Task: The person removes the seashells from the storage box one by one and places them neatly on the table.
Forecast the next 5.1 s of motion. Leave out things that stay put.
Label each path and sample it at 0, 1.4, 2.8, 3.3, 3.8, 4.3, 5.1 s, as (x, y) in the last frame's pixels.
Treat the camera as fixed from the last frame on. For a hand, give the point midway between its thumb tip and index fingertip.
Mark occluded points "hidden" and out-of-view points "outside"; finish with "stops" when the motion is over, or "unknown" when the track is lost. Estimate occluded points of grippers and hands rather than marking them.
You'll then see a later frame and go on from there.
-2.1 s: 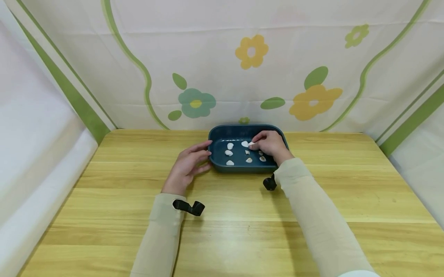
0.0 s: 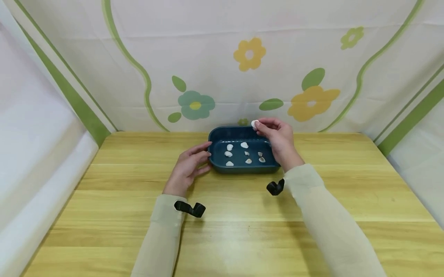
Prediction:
white seashell: (255, 125) (222, 181) (219, 186) stops
right hand: (256, 121) (222, 181) (219, 186) (219, 187) (219, 190) (219, 188) (223, 183)

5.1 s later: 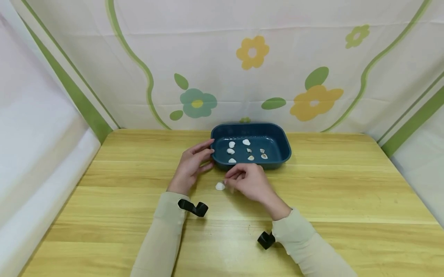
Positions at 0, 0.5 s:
right hand: (225, 181) (238, 170)

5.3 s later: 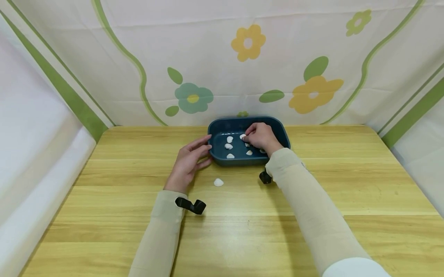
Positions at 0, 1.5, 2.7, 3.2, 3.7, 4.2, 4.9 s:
white seashell: (243, 137) (243, 137) (242, 138) (241, 137) (239, 132) (236, 123) (240, 135)
right hand: (245, 137) (244, 137) (243, 138) (242, 137) (239, 131) (238, 122) (242, 135)

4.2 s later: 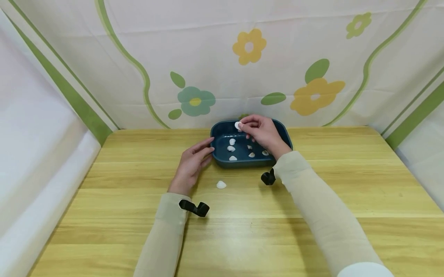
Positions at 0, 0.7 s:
white seashell: (238, 125) (242, 137)
right hand: (239, 124) (243, 137)

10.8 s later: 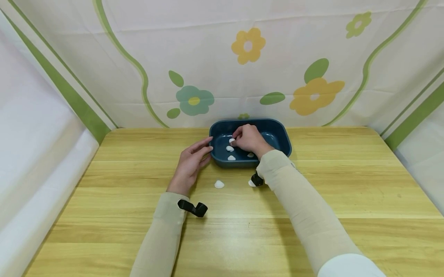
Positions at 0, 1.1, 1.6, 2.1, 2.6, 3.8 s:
white seashell: (232, 142) (230, 139) (227, 135) (226, 132) (228, 129) (263, 173)
right hand: (231, 140) (230, 139) (227, 134) (225, 130) (229, 128) (265, 174)

